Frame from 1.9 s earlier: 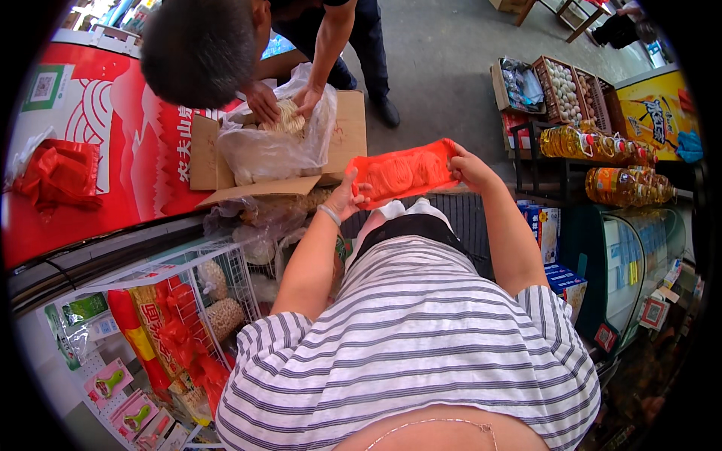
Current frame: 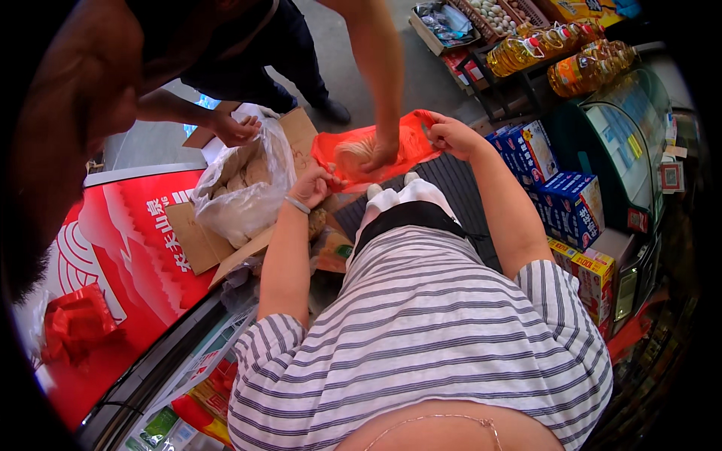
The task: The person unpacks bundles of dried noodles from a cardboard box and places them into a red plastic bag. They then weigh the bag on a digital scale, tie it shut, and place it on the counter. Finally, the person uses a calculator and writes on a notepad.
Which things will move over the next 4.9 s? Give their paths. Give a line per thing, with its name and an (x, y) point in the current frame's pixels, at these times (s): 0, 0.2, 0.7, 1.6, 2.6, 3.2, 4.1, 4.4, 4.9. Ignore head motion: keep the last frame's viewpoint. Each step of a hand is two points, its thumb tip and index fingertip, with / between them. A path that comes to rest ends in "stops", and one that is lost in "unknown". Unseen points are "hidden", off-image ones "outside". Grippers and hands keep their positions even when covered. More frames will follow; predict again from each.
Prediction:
red plastic bag for noodles: (378, 152) (387, 149) (447, 176) (673, 325) (665, 303) (663, 310) (660, 298) stops
left hand: (329, 175)/(331, 157) (334, 178)/(342, 160) (386, 181)/(397, 162) unknown
right hand: (430, 134)/(414, 116) (441, 135)/(425, 115) (508, 186)/(498, 170) unknown

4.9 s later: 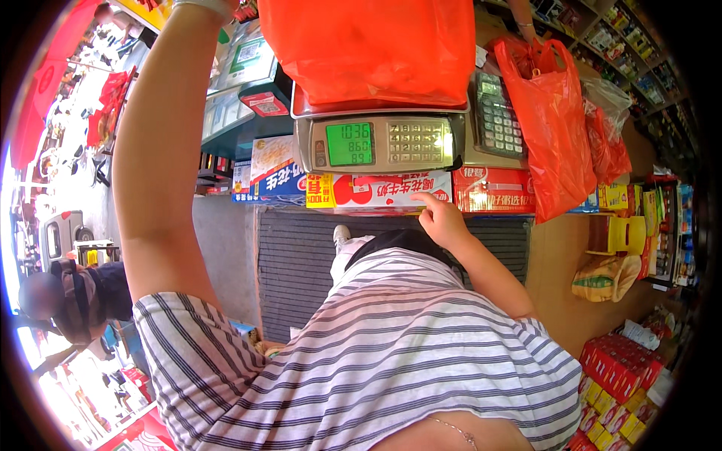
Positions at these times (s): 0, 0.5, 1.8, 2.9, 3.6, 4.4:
red plastic bag for noodles: (370, 51) (375, 5) (138, 178) (191, 182) (230, 167) (238, 166)
right hand: (423, 214)/(415, 198) (457, 132)/(450, 119) unknown

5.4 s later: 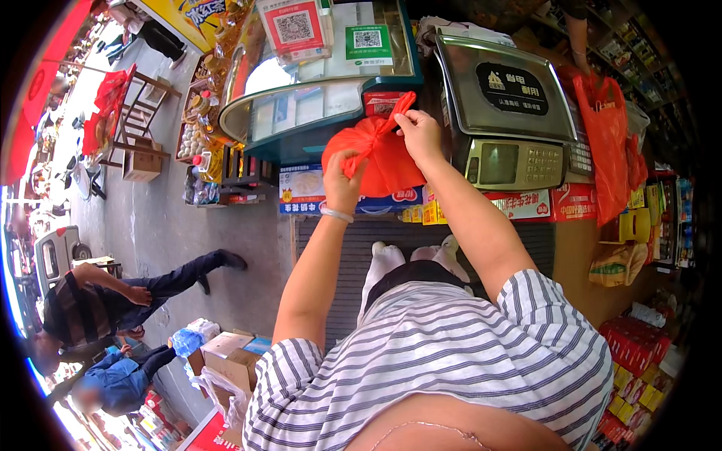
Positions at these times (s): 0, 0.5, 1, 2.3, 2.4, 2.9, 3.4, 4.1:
left hand: (369, 164)/(357, 150) (366, 185)/(344, 151) (356, 227)/(329, 196) (433, 273)/(409, 251) (434, 278)/(410, 258) (426, 278)/(409, 259) (425, 261)/(418, 243) (436, 259)/(427, 239)
right hand: (397, 115)/(398, 120) (394, 154)/(394, 148) (443, 239)/(439, 236) (507, 245)/(500, 242) (504, 248)/(496, 246) (494, 247)/(485, 244) (515, 234)/(508, 231) (518, 234)/(512, 231)

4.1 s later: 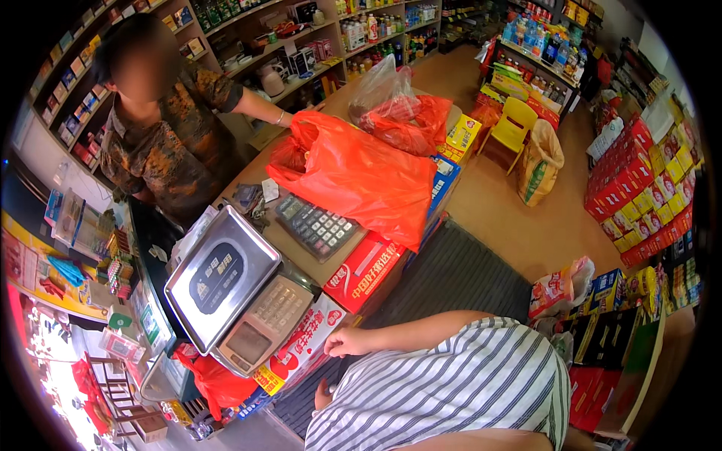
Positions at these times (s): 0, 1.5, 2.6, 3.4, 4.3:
left hand: (340, 388)/(324, 378) (322, 393)/(315, 382) (323, 399)/(316, 386) (440, 322)/(438, 304) (416, 151)/(400, 140)
right hand: (329, 355)/(326, 354) (317, 370)/(313, 368) (307, 371)/(303, 367) (469, 303)/(461, 300) (523, 158)/(518, 159)

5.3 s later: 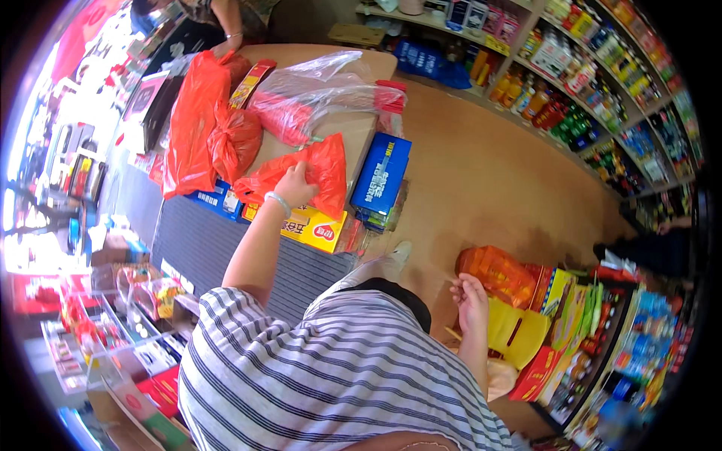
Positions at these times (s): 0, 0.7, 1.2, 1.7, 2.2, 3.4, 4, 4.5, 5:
small loosely filled red plastic bag: (307, 174) (298, 171) (374, 150) (358, 135) (297, 176) (295, 173) (307, 164) (324, 157) (420, 116)
left hand: (319, 189)/(309, 163) (332, 177)/(317, 153) (408, 145)/(385, 115) (370, 143)/(347, 112) (322, 164)/(296, 151) (344, 160)/(304, 157) (343, 158)/(311, 157) (348, 159)/(314, 158) (433, 134)/(413, 116)
right hand: (467, 282)/(463, 276) (476, 131)/(470, 132) (447, 107)/(441, 111) (487, 3)/(475, 4) (604, 13)/(609, 28) (541, 5)/outside (542, 23)/(514, 21) (514, 55)/(483, 70) (441, 109)/(415, 101)

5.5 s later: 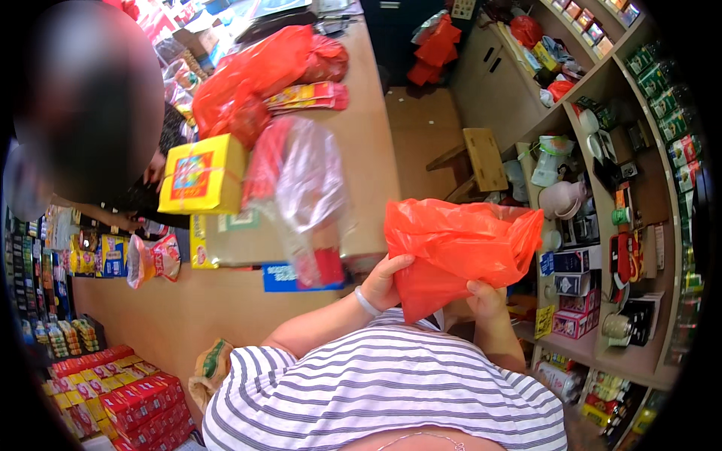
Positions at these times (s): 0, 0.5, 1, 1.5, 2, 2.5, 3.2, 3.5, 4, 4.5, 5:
small loosely filled red plastic bag: (451, 248) (513, 163) (410, 34) outside outside stops
left hand: (408, 254)/(427, 240) (500, 173)/(505, 164) (403, 54)/(389, 53) (351, 80)/(334, 87) (371, 40)/(360, 44) (369, 30)/(359, 32) (360, 49)/(352, 45) (364, 54)/(358, 48) (366, 50)/(362, 48) (373, 46)/(371, 47) (375, 47)/(371, 49)
right hand: (467, 282)/(474, 246) (518, 153)/(513, 144) (405, 23)/(400, 25) outside outside (326, 0)/outside (340, 1)/(331, 0) (337, 1)/(327, 1) outside (237, 28)/(239, 28) (241, 27)/(236, 31)

